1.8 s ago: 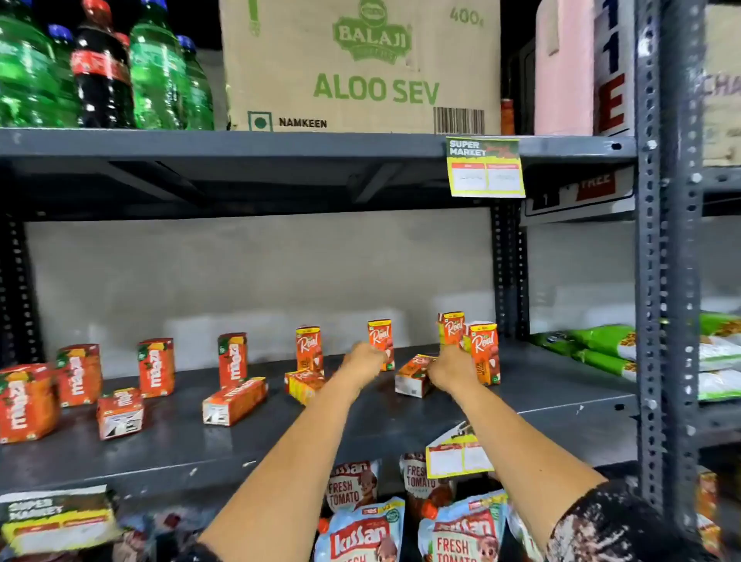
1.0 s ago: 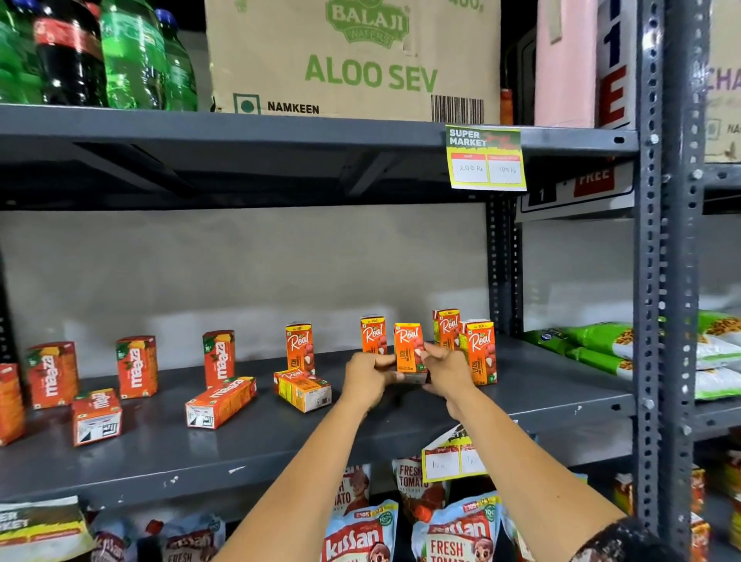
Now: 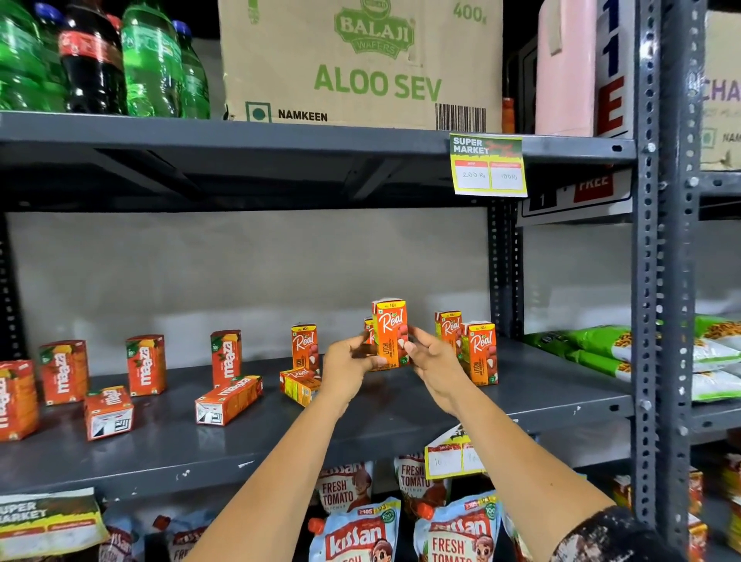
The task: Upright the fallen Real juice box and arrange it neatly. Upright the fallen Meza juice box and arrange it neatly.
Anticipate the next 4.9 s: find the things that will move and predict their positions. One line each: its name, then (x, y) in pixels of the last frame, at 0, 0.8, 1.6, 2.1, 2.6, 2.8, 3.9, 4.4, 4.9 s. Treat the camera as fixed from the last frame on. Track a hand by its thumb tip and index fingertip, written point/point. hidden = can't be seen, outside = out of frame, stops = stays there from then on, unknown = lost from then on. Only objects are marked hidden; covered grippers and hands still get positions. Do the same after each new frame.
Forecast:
orange Real juice box: (390, 333) (389, 362) (397, 361) stops
orange Real juice box: (301, 386) (301, 386) (305, 387) (308, 388) (303, 363) (297, 345) (317, 367) stops
left hand: (384, 359)/(376, 336) (384, 385)/(379, 372) (330, 355)/(331, 346) (291, 388)/(284, 392) (290, 377)/(299, 368) (288, 371)/(286, 354) (311, 393)/(306, 373) (256, 346)/(272, 349) (211, 389)/(205, 390)
right hand: (402, 343)/(400, 327) (402, 371)/(391, 361) (405, 318)/(402, 324) (332, 373)/(336, 380) (315, 369)/(315, 370) (313, 354)/(315, 341) (334, 377)/(326, 359) (326, 317)/(326, 301) (249, 387)/(262, 393)

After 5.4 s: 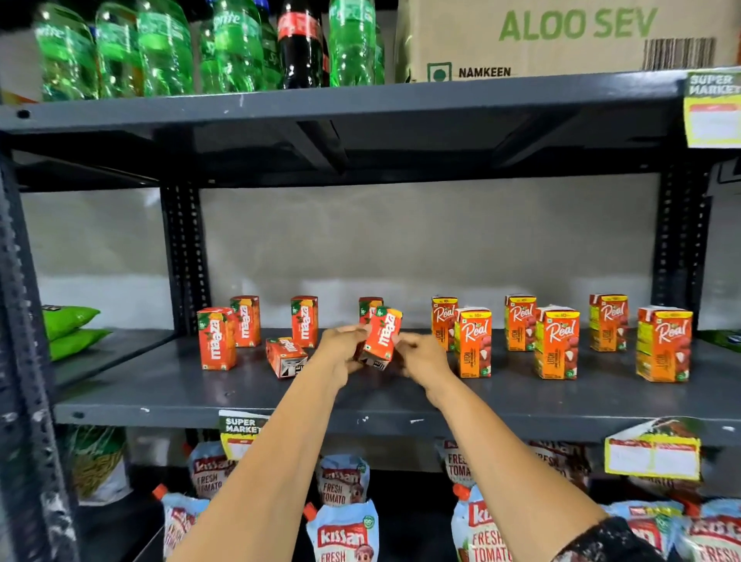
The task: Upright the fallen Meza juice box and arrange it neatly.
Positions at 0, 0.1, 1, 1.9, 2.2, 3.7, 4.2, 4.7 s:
red Maaza juice box: (380, 337) (383, 320) (358, 276) (367, 334) (359, 341) stops
red Maaza juice box: (285, 357) (285, 357) (285, 357) (285, 357) (285, 357) (275, 311) (274, 309) (285, 340)
left hand: (370, 332)/(371, 331) (369, 321)/(375, 320) (342, 282)/(349, 271) (355, 341)/(359, 327) (347, 348)/(351, 334) (261, 319)/(262, 303) (260, 317)/(261, 298) (273, 351)/(276, 328)
right hand: (395, 339)/(386, 337) (395, 328)/(391, 321) (376, 285)/(373, 276) (376, 341)/(374, 329) (370, 348)/(367, 336) (283, 323)/(288, 313) (283, 319)/(291, 307) (289, 352)/(301, 330)

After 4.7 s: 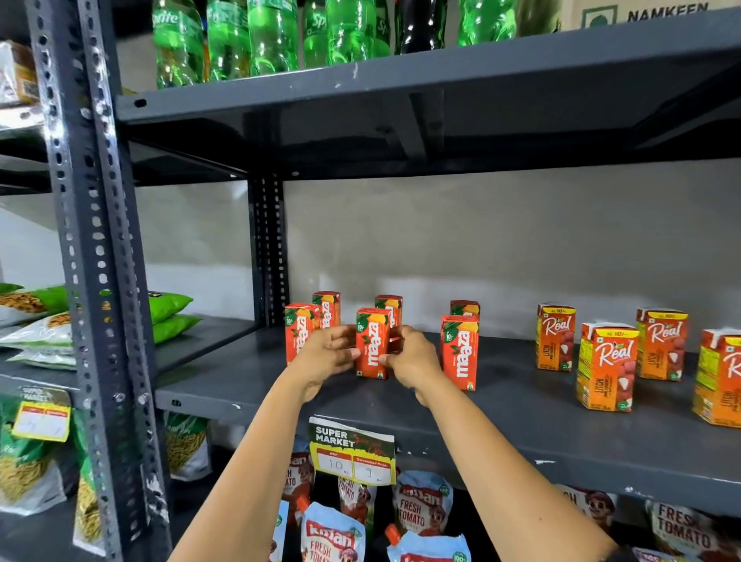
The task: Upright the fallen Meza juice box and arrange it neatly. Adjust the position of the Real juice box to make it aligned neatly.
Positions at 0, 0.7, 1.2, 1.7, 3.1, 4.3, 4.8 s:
orange Real juice box: (607, 366) (607, 366) (607, 366) (607, 366) (607, 366) (607, 365) (586, 361)
left hand: (360, 354)/(362, 329) (366, 359)/(371, 335) (354, 344)/(351, 323) (445, 381)/(433, 361) (459, 385)/(457, 371) (610, 402)/(594, 384) (575, 394)/(563, 381)
right hand: (377, 357)/(388, 333) (382, 357)/(393, 337) (399, 356)/(403, 337) (479, 396)/(486, 358) (482, 388)/(491, 378) (628, 413)/(623, 392) (600, 400)/(613, 392)

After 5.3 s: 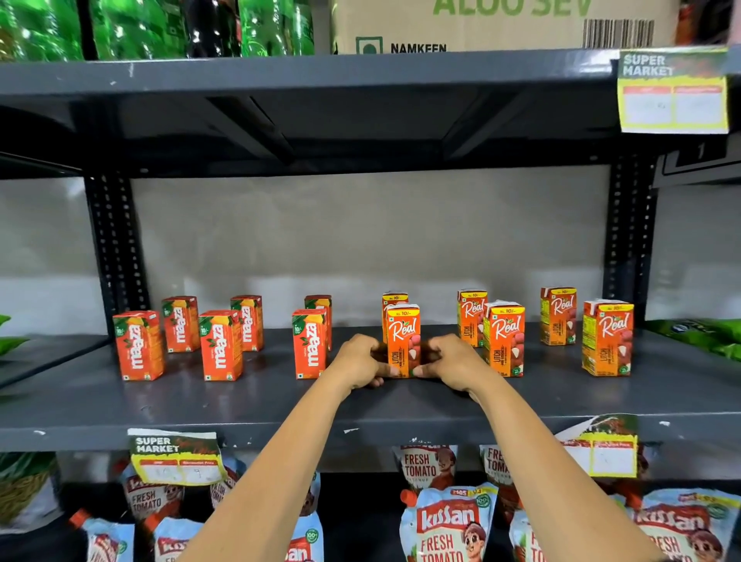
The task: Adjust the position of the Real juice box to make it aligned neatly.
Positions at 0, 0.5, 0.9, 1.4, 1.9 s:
left hand: (397, 368)/(393, 357) (425, 336)/(412, 324) (494, 372)/(478, 346) (497, 365)/(485, 350) (494, 364)/(483, 351)
right hand: (412, 372)/(416, 364) (465, 338)/(458, 331) (530, 379)/(534, 342) (516, 376)/(508, 360) (511, 374)/(504, 357)

